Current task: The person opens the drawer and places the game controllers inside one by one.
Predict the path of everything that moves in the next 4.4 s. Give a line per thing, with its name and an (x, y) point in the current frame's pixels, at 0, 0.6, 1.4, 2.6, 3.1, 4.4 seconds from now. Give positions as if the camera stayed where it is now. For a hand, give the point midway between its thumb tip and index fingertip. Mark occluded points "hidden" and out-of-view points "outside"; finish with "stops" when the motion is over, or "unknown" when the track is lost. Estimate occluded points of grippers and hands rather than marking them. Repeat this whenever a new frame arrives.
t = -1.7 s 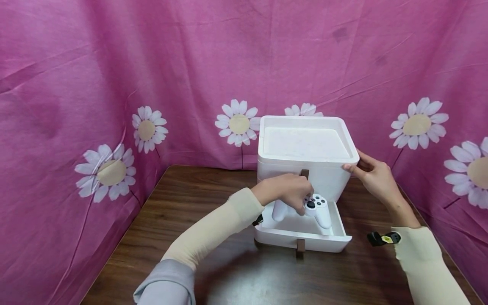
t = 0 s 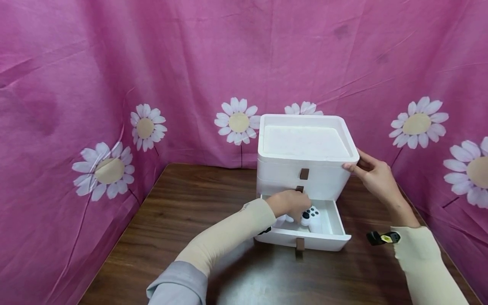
left hand: (307, 220) (308, 221) (307, 216) (300, 233) (298, 248) (313, 252)

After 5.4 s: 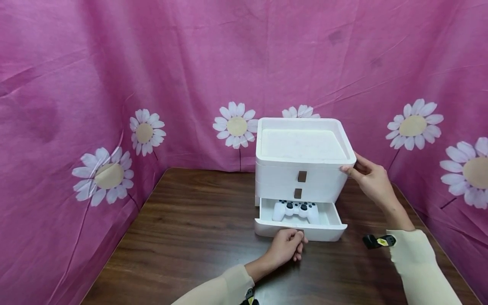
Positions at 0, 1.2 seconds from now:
white drawer with brown pull tab: (299, 224) (295, 206)
left hand: (312, 241) (306, 213)

